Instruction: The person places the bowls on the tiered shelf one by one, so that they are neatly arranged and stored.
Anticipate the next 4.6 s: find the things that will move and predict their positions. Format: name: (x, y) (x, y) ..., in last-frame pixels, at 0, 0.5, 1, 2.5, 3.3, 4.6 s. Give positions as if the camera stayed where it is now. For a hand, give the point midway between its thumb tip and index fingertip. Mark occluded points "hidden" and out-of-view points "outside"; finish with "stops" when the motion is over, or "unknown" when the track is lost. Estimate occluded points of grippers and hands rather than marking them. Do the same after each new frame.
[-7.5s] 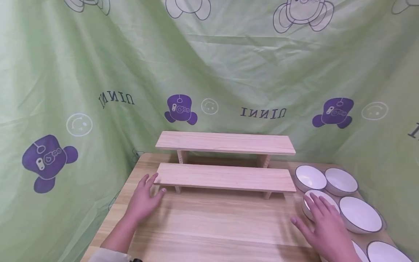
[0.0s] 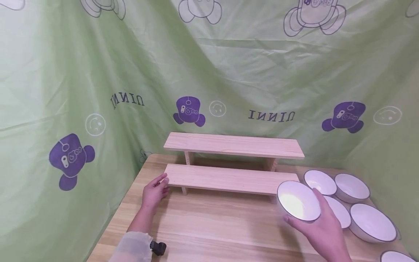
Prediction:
small white bowl with dark rim: hidden (281, 184) (268, 175) (246, 157) (235, 151) (220, 145)

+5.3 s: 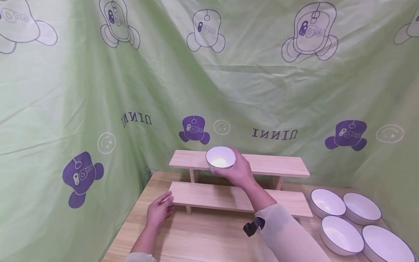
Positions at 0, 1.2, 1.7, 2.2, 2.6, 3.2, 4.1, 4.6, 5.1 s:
small white bowl with dark rim: (221, 159) (210, 154) stops
right hand: (223, 159) (213, 154) (211, 152) (212, 152) (216, 151) (225, 155) (234, 159) (245, 164) (254, 167)

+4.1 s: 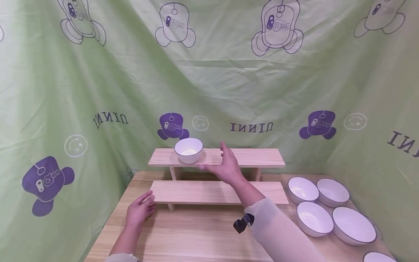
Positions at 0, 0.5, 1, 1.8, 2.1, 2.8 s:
right hand: (211, 154) (223, 158) (231, 160) (252, 173) (257, 178) (277, 199)

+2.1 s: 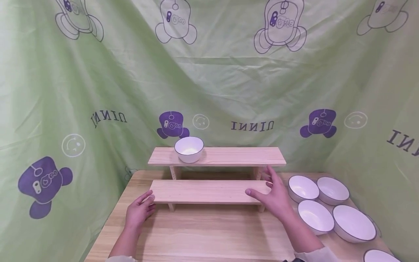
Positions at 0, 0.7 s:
right hand: (259, 177) (279, 199)

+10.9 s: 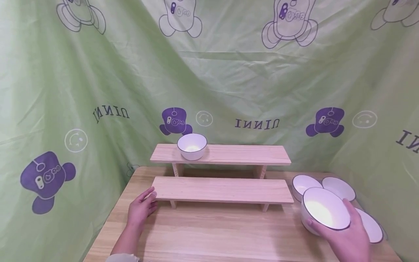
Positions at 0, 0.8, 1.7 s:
small white bowl with dark rim: hidden (311, 196) (295, 184)

